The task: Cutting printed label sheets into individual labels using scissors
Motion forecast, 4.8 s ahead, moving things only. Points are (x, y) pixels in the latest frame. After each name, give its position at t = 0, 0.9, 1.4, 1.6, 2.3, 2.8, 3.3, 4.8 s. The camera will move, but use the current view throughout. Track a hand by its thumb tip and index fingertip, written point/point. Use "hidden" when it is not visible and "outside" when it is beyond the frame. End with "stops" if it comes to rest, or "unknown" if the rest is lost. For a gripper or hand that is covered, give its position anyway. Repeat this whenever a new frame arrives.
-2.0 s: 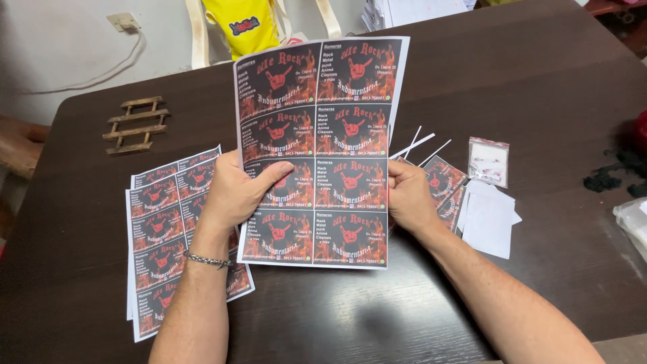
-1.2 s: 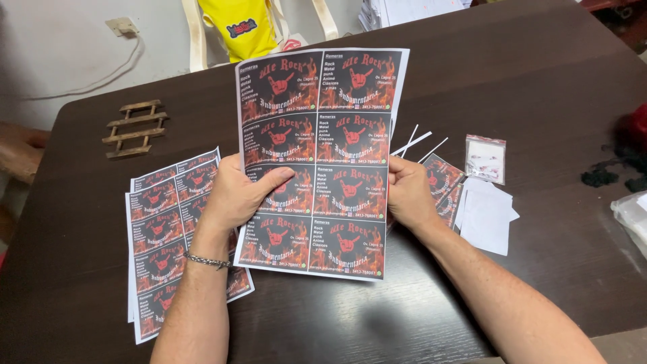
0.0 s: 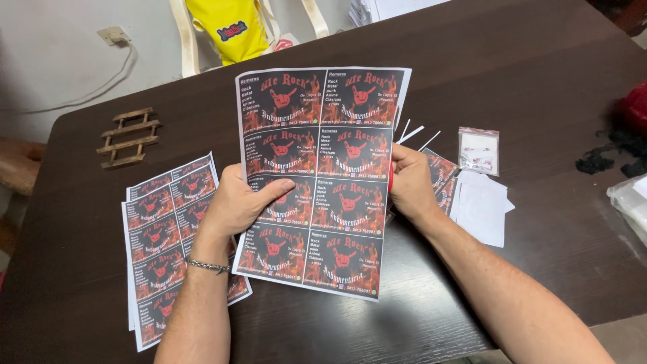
printed label sheet: (316, 176) (318, 182) (322, 187) (320, 187) (312, 196) (310, 160) (256, 132) (226, 116)
red-handled scissors: (391, 168) hidden hidden hidden (432, 128) (430, 134) (397, 146) (357, 175)
left hand: (289, 185)/(284, 188) (292, 188)/(286, 191) (298, 191)/(291, 196) (298, 192)/(290, 196) (284, 200)/(278, 204) (280, 178)/(323, 183) (295, 171)/(329, 189) (268, 156)/(286, 172)
right hand: (356, 164)/(359, 146) (366, 166)/(371, 150) (365, 159)/(370, 137) (366, 160)/(371, 138) (411, 122)/(396, 129) (391, 128)/(397, 128) (363, 157)/(371, 151) (334, 194)/(338, 190)

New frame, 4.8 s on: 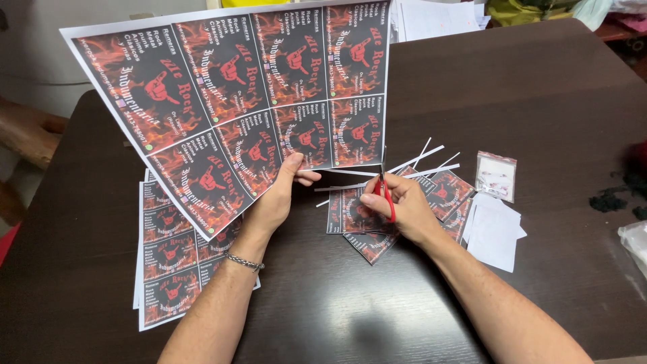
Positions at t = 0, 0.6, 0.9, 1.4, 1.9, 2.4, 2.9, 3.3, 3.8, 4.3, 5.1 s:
printed label sheet: (265, 109) (265, 109) (264, 107) (263, 107) (265, 107) (257, 108) (265, 108) (289, 116) (293, 118) (299, 121) (305, 127)
red-handled scissors: (383, 182) (383, 182) (383, 182) (383, 183) (381, 177) (376, 174) (381, 179) (395, 193) (401, 193) (403, 200) hidden
left hand: (299, 153)/(313, 171) (298, 153)/(313, 171) (298, 154)/(312, 171) (299, 154)/(313, 173) (296, 157)/(306, 174) (292, 156)/(304, 173) (299, 160)/(310, 179) (314, 168)/(322, 187) (316, 172)/(324, 194) (321, 176)/(326, 197) (324, 181)/(330, 201)
right hand: (359, 198)/(361, 195) (359, 197)/(362, 195) (359, 197)/(362, 197) (356, 197)/(363, 201) (354, 191)/(360, 197) (350, 181)/(355, 186) (353, 183)/(357, 187) (368, 189)/(369, 190) (372, 190)/(374, 185) (378, 192)/(377, 181) (379, 182)/(382, 165)

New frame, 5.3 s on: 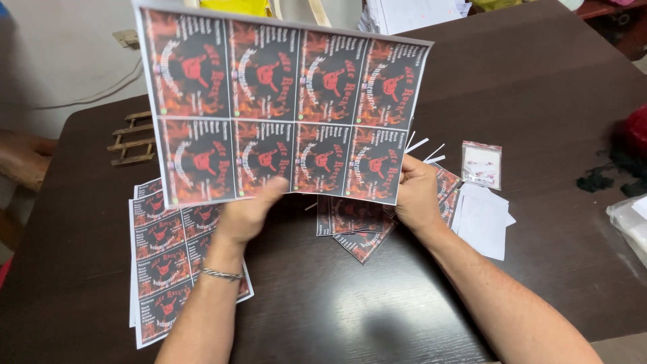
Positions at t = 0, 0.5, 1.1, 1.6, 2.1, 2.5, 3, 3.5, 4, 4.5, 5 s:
printed label sheet: (293, 121) (292, 131) (288, 138) (289, 144) (288, 147) (290, 150) (295, 157) (300, 161) (300, 162) (301, 168) (296, 173)
red-handled scissors: hidden hidden hidden (394, 184) (394, 183) (394, 183) (398, 183) (403, 183) (404, 176) (404, 169) (405, 163)
left hand: (283, 189)/(281, 188) (221, 183)/(204, 146) (223, 155)/(213, 159) (224, 157)/(217, 164) (224, 157)/(216, 165) (224, 160)/(218, 166) (231, 163)/(225, 167) (234, 168)/(228, 170) (236, 168)/(228, 170) (237, 173)/(231, 172) (233, 175)/(227, 174)
right hand: (368, 177)/(374, 161) (368, 181)/(372, 162) (370, 180)/(370, 162) (363, 179)/(364, 162) (364, 180)/(366, 163) (365, 180)/(367, 161) (365, 175)/(368, 160) (368, 172)/(371, 157) (373, 175)/(376, 161) (376, 171)/(380, 153) (379, 160)/(382, 158)

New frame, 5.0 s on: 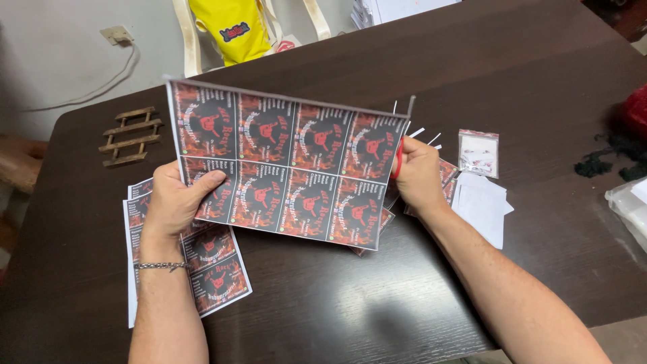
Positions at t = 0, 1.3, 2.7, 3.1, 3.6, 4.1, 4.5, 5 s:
printed label sheet: (289, 168) (296, 108) (255, 102) (267, 118) (286, 136) (272, 132) (254, 138) (242, 120)
red-handled scissors: (399, 154) (402, 144) (349, 185) stops
left hand: (224, 172)/(218, 171) (283, 159)/(279, 157) (233, 149)/(228, 147) (231, 150)/(225, 141) (229, 154)/(223, 138) (219, 151)/(238, 155) (210, 141)/(227, 143) (205, 145)/(228, 160)
right hand: (373, 151)/(376, 149) (368, 154)/(382, 147) (328, 208)/(332, 204) (329, 209)/(333, 206) (331, 209)/(336, 210) stops

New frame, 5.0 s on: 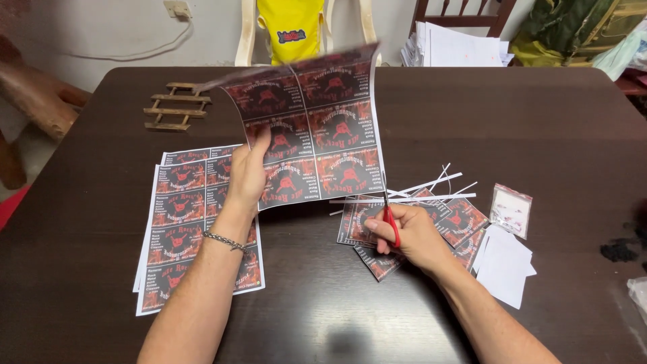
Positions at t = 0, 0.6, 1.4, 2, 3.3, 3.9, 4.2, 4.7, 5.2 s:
printed label sheet: (306, 119) (307, 97) (316, 99) (326, 102) (341, 108) (350, 114) (351, 115) (358, 122) (359, 123)
red-handled scissors: (387, 209) (390, 209) (393, 212) (398, 216) (406, 220) (412, 220) (411, 218) (417, 214) (420, 213)
left hand: (266, 133)/(280, 153) (284, 127)/(286, 148) (299, 136)/(293, 147) (307, 139)/(300, 148) (317, 148)/(309, 154) (323, 155)/(318, 158) (324, 155)/(318, 158) (331, 162)/(326, 165) (331, 161)/(326, 166)
right hand: (367, 224)/(371, 230) (368, 223)/(374, 230) (370, 219)/(374, 225) (373, 219)/(375, 224) (379, 221)/(380, 213) (378, 212)/(379, 199) (377, 214)/(379, 197) (384, 208)/(386, 191) (384, 206)/(388, 186)

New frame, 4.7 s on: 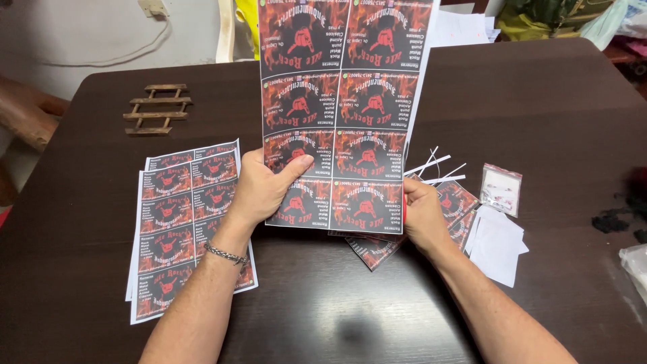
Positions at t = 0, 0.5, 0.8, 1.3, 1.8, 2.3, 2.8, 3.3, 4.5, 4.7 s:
printed label sheet: (337, 113) (337, 114) (345, 124) (349, 130) (348, 139) (332, 153) (334, 160) (337, 164) (344, 175) (345, 174)
left hand: (312, 156)/(307, 159) (312, 155)/(307, 161) (318, 161)/(313, 167) (321, 165)/(316, 170) (312, 167)/(305, 159) (298, 143)/(291, 143) (299, 142)/(297, 141) (304, 145)/(301, 140) (314, 154)/(312, 153) (314, 154)/(312, 153)

